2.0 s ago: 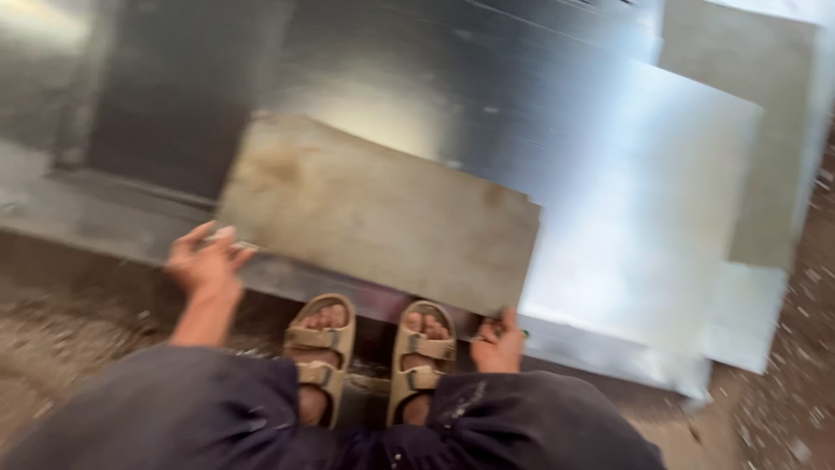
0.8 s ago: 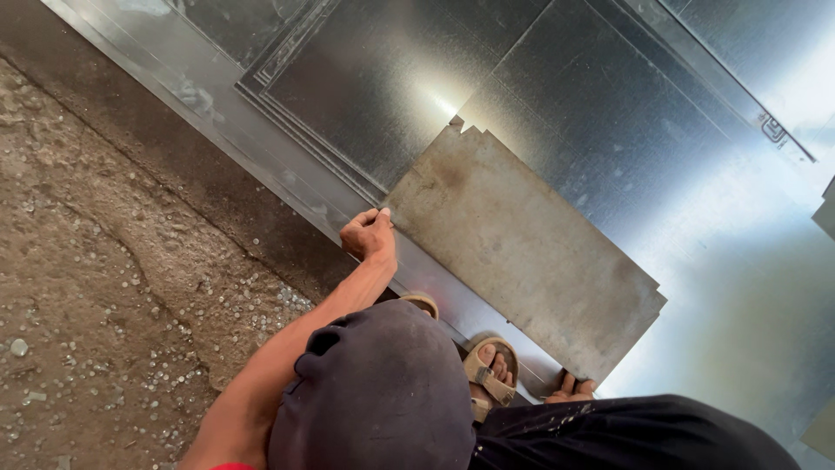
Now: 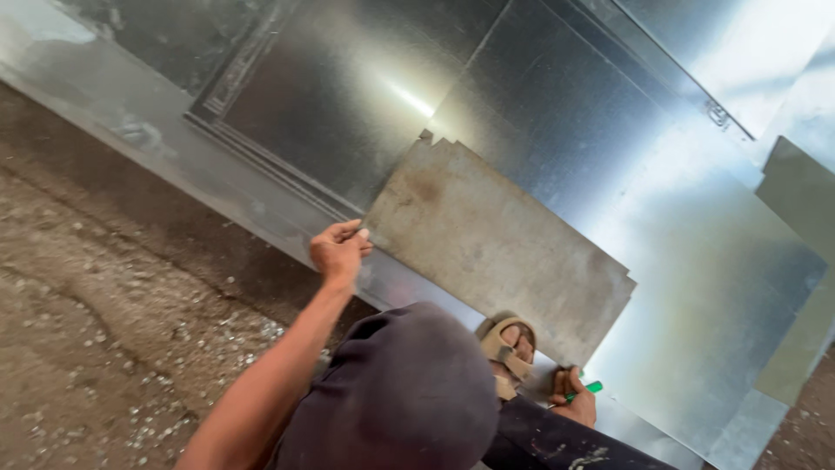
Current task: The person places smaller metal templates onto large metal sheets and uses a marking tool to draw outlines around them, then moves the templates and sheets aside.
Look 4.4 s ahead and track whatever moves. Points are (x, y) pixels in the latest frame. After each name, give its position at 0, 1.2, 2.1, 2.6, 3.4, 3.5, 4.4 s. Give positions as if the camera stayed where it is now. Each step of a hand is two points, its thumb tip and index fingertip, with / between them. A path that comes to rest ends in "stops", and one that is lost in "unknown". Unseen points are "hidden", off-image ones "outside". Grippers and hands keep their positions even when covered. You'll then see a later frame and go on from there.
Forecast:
notched brownish metal template: (501, 251) (476, 244) stops
green-handled scriber: (586, 390) (425, 111) (468, 137) (455, 158) (515, 175) (535, 193) (629, 296)
left hand: (364, 230)/(359, 220) (430, 209)/(459, 172) (431, 208)/(462, 175) (430, 204)/(454, 171) (421, 214)/(458, 175) (444, 221)/(462, 186) (556, 297)/(584, 280)
right hand: (581, 367)/(572, 372) (415, 129)/(433, 129) (461, 137)/(465, 150) (446, 149)/(450, 158) (500, 170)/(508, 184) (515, 186)/(516, 198) (631, 290)/(623, 307)

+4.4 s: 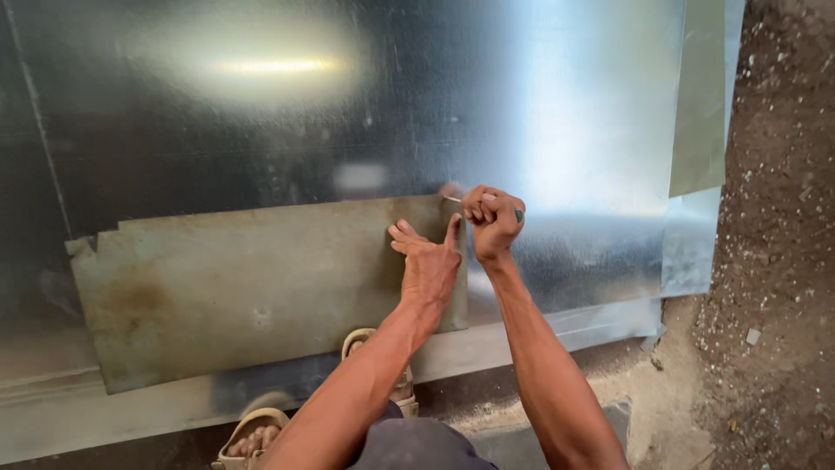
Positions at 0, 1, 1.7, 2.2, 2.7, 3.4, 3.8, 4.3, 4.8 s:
notched brownish metal template: (271, 287) (271, 287) (271, 287) (259, 287) (30, 195) (224, 109) (224, 106) (238, 119) (253, 123)
green-handled scriber: (493, 209) (517, 251) (497, 364) (379, 221) (402, 155) (455, 118) (457, 121) (486, 139) (491, 158)
left hand: (433, 254)/(451, 215) (438, 266)/(454, 231) (431, 302)/(437, 257) (70, 260)/(44, 202) outside (57, 117)/(59, 133) (59, 127)/(37, 137) (65, 150)/(56, 147) (104, 162)/(79, 167)
right hand: (488, 203)/(496, 223) (500, 236)/(496, 252) (484, 331)/(487, 348) (363, 228)/(369, 206) (375, 150)/(363, 143) (433, 118)/(464, 98) (443, 123)/(466, 115) (458, 145)/(476, 137) (466, 161)/(479, 154)

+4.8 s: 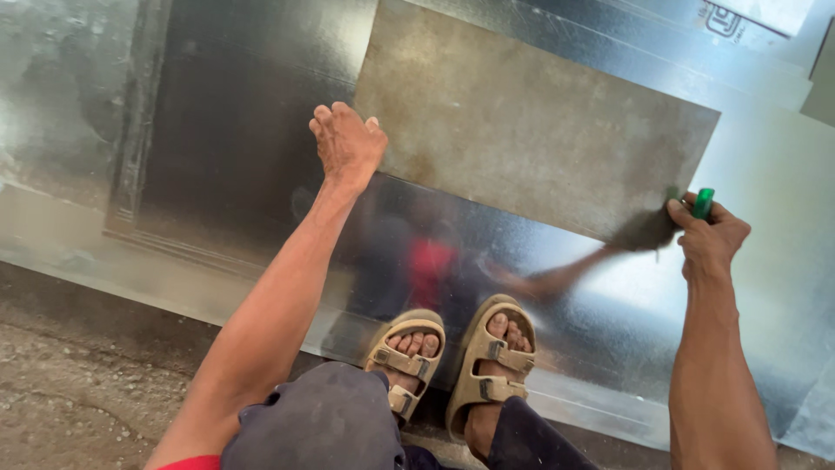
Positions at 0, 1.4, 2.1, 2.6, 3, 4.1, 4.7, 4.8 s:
notched brownish metal template: (532, 124) (538, 138) (535, 141) (523, 130) (497, 111) (523, 144) (512, 153) (463, 204)
green-handled scriber: (701, 209) (704, 209) (704, 209) (687, 194) (664, 187) (682, 236) (704, 238) (740, 239)
left hand: (377, 121)/(351, 120) (368, 125)/(359, 115) (382, 137)/(358, 114) (389, 150)/(357, 117) (368, 146)/(336, 122) (390, 159)/(363, 122) (389, 186)/(365, 159) (397, 184)/(376, 161)
right hand: (673, 205)/(685, 202) (681, 206)/(695, 201) (673, 207)/(687, 201) (667, 205)/(682, 192) (650, 197)/(665, 186) (657, 239)/(670, 229) (680, 242)/(699, 246) (689, 234)/(718, 255)

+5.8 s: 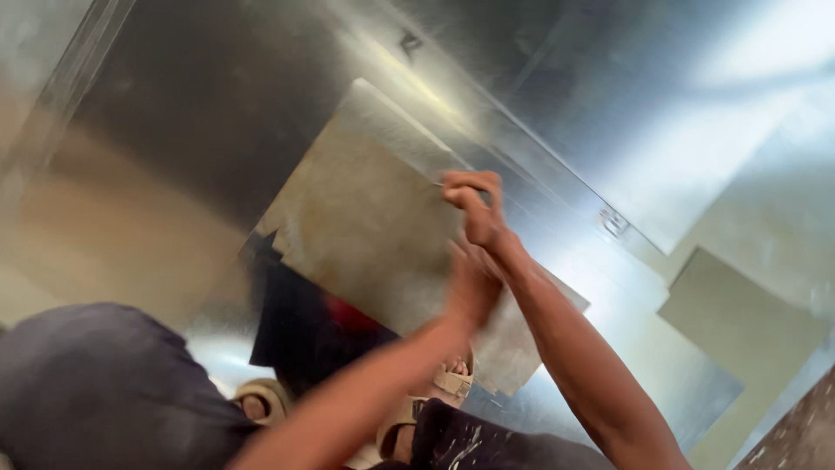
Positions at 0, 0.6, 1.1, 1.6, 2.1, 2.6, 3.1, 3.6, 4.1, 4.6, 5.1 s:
green-handled scriber: (457, 188) (611, 306) (584, 313) (535, 373) (514, 386) (556, 381) (479, 237) (377, 222) (339, 224) (318, 284) (315, 267)
left hand: (445, 235)/(439, 197) (483, 270)/(523, 246) (496, 321)/(535, 270) (494, 321)/(533, 268) (498, 314)/(534, 269) (514, 301)/(522, 258) (469, 255)/(468, 207) (458, 228)/(448, 178) (464, 239)/(447, 182) (465, 231)/(449, 181) (470, 242)/(450, 190)
right hand: (452, 191)/(454, 201) (605, 300)/(588, 313) (583, 314)/(572, 318) (526, 366)/(520, 374) (509, 374)/(505, 379) (555, 366)/(542, 378) (452, 258)/(458, 260) (366, 244)/(377, 250) (334, 251)/(351, 242) (321, 265)/(332, 265) (313, 228)/(331, 222)

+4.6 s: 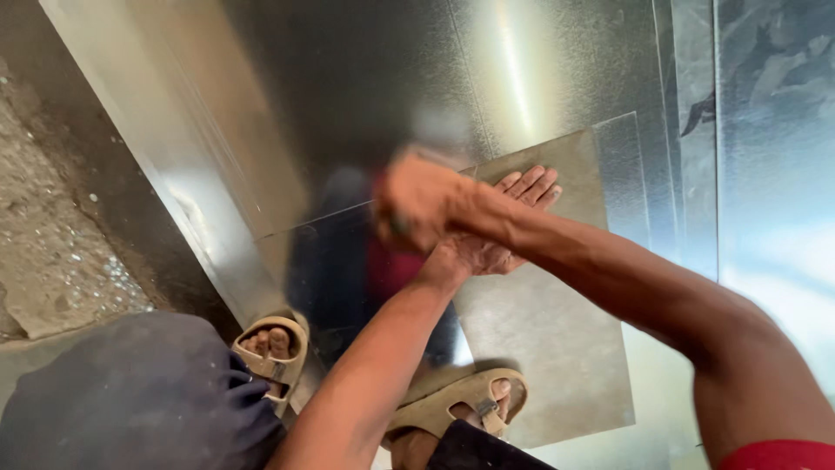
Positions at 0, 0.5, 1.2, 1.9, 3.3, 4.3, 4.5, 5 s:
notched brownish metal template: (535, 290) (535, 290) (535, 290) (535, 290) (601, 294) (763, 412) stops
green-handled scriber: (398, 222) (404, 204) (484, 152) (482, 147) outside outside outside (621, 444)
large shiny metal sheet: (470, 366) (470, 366) (470, 366) (470, 366) (470, 366) (574, 287) (554, 271) (561, 260)
left hand: (542, 239)/(560, 188) (543, 251)/(554, 196) (553, 248)/(561, 188) (552, 251)/(561, 190) (514, 170)/(500, 102) (358, 167)/(330, 144) (369, 174)/(351, 145) (547, 371)/(555, 344)
right hand: (413, 206)/(418, 209) (425, 165)/(444, 169) (466, 155)/(478, 166) (463, 159)/(482, 172) outside outside outside (620, 437)/(615, 431)

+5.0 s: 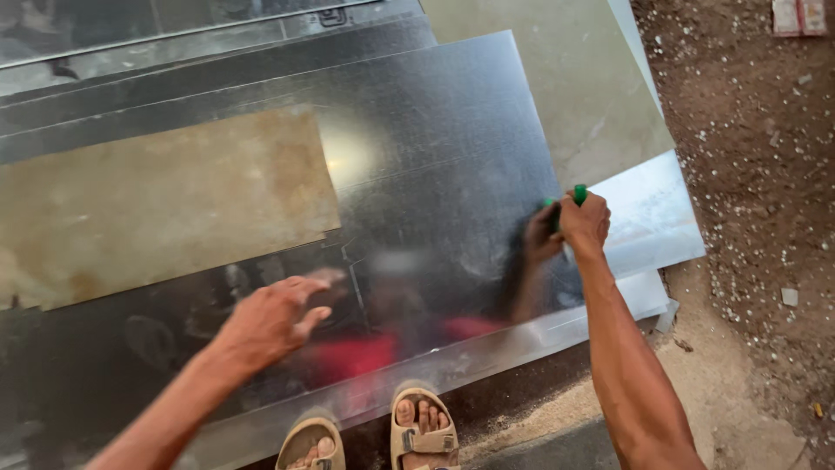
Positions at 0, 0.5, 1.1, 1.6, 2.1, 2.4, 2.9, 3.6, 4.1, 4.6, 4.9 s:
notched brownish metal template: (157, 209) (157, 209) (157, 209) outside (97, 286) stops
green-handled scriber: (578, 198) (652, 196) (659, 297) (492, 332) (509, 313) (516, 314) (551, 281) (536, 305) (519, 327) (523, 333) (523, 338)
large shiny metal sheet: (280, 235) (237, 247) stops
olive rectangular metal template: (568, 72) (596, 92) (614, 164) (447, 188) (397, 180) (418, 169) (411, 168) (408, 183) (410, 186) (400, 190) (399, 194)
left hand: (324, 316)/(321, 287) (331, 305)/(325, 267) (309, 249)/(293, 208) (194, 281)/(171, 253) (314, 358)/(302, 322) (325, 318)/(313, 286) (302, 266)/(284, 272) (338, 334)/(332, 336) (328, 340)/(327, 341) (320, 342)/(323, 345) (319, 342)/(323, 347)
right hand: (563, 200)/(566, 198) (645, 182)/(641, 186) (647, 275)/(647, 277) (481, 322)/(473, 326) (495, 313)/(509, 294) (503, 312)/(518, 289) (539, 273)/(534, 269) (528, 285)/(523, 289) (521, 303)/(514, 305) (515, 311)/(510, 316) (511, 313)/(507, 318)

